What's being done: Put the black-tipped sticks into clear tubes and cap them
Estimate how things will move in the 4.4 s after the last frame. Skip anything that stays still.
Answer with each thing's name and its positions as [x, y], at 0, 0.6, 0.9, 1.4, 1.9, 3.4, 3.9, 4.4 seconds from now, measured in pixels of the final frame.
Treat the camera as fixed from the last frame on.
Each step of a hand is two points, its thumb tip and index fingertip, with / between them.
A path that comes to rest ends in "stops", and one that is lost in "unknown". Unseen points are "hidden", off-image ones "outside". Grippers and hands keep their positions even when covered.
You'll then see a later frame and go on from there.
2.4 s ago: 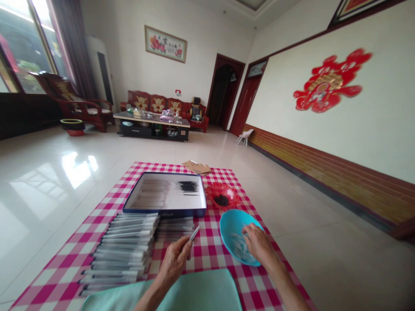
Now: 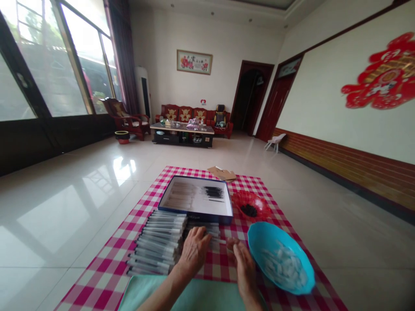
left hand: [207, 239]/[211, 240] [203, 241]/[208, 235] [204, 241]/[208, 236] [199, 218]/[201, 222] [185, 205]/[185, 201] [211, 243]/[217, 249] unknown
right hand: [235, 245]/[232, 238] [218, 247]/[219, 230] [218, 239]/[220, 223] [225, 231]/[223, 227] [227, 231]/[224, 228] [219, 199]/[216, 198] [209, 199]/[207, 200] [215, 186]/[216, 182]

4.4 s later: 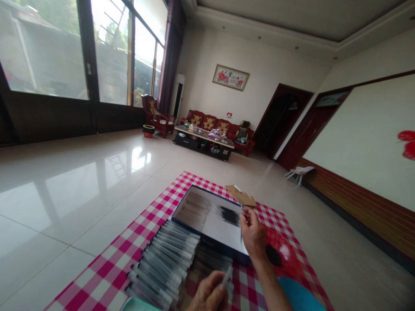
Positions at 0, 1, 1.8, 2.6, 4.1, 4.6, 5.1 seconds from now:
clear pen tube: [226, 278] [238, 303] [235, 289] hidden [235, 284] [235, 286] [234, 289]
black-tipped refill stick: [241, 225] [258, 292] hidden hidden hidden hidden hidden
small black end plug: hidden hidden hidden hidden [245, 286] [240, 289] [239, 292]
left hand: [225, 287]/[231, 281] [236, 308]/[243, 300] [232, 289]/[237, 282] [230, 290]/[237, 283] [231, 292]/[237, 286] [231, 291]/[237, 283] [231, 292]/[236, 289]
right hand: [241, 214]/[242, 209] [267, 294]/[267, 280] [244, 295]/[237, 284] unknown

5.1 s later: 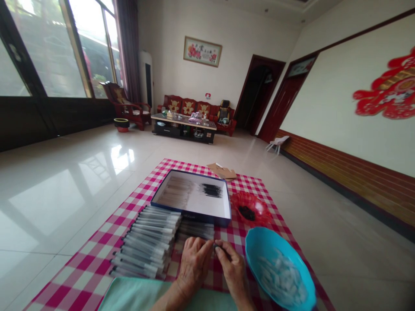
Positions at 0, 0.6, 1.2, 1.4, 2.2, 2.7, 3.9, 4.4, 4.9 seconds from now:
clear pen tube: [212, 246] [210, 247] [214, 250] [213, 249] [213, 249] [213, 250] [198, 231] [214, 241] [217, 245]
left hand: [209, 248]/[214, 246] [206, 249]/[212, 245] [211, 253]/[215, 254] [210, 253]/[215, 253] [210, 253]/[215, 254] [210, 254]/[215, 256] [203, 244]/[205, 240] [208, 254]/[213, 242] [210, 253]/[215, 245]
right hand: [217, 248]/[215, 243] [218, 249]/[215, 244] [221, 247]/[218, 256] [220, 249]/[216, 248] [222, 248]/[216, 251] [220, 247]/[216, 255] [222, 250]/[217, 258] [266, 257]/[261, 255] [238, 240]/[231, 238]

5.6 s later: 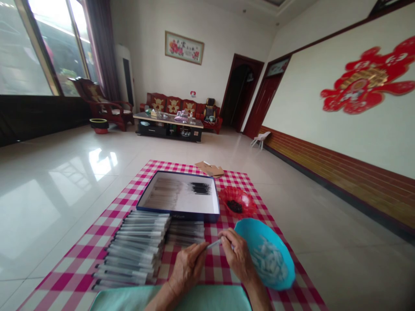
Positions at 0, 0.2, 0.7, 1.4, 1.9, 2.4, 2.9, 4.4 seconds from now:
clear pen tube: [211, 246] [209, 243] [207, 245] [208, 249] [208, 250] [208, 247] [208, 248] [193, 246]
translucent pen cap: [220, 240] [218, 236] [216, 238] [216, 243] [215, 246] [215, 242] [214, 239] [202, 247]
left hand: [204, 252]/[211, 246] [203, 250]/[207, 244] [201, 251]/[205, 253] [199, 257]/[206, 251] [199, 259]/[205, 252] [199, 257]/[206, 247] [208, 250]/[207, 261] [187, 253]/[190, 254]
right hand: [223, 237]/[217, 238] [221, 233]/[216, 225] [217, 235]/[213, 234] [217, 237]/[215, 238] [216, 238]/[215, 239] [217, 238]/[215, 235] [218, 237]/[212, 231] [212, 239]/[212, 233]

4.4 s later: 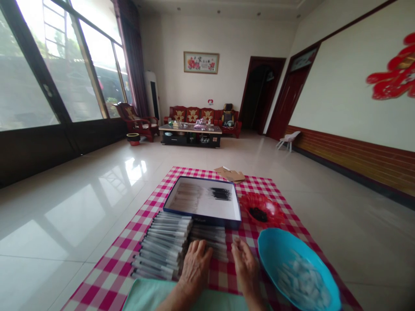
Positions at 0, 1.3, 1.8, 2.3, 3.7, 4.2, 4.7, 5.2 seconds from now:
clear pen tube: hidden hidden hidden [217, 201] hidden [215, 228] [232, 239] [230, 240]
black-tipped refill stick: hidden hidden hidden hidden hidden [230, 203] [256, 229] [247, 235]
left hand: [209, 257]/[212, 259] [193, 193]/[191, 190] [195, 193]/[194, 189] [217, 203]/[218, 202] unknown

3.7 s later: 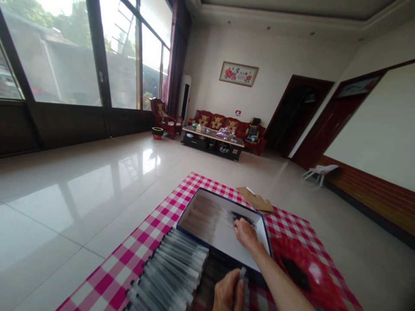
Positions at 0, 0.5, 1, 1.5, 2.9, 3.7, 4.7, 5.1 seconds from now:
clear pen tube: hidden [243, 286] outside outside [251, 296] [255, 309] outside outside
black-tipped refill stick: hidden [270, 255] outside outside hidden hidden hidden hidden
small black end plug: hidden hidden hidden hidden hidden [267, 310] outside outside
right hand: [236, 227]/[234, 228] [274, 246]/[278, 232] outside outside/[314, 309] unknown

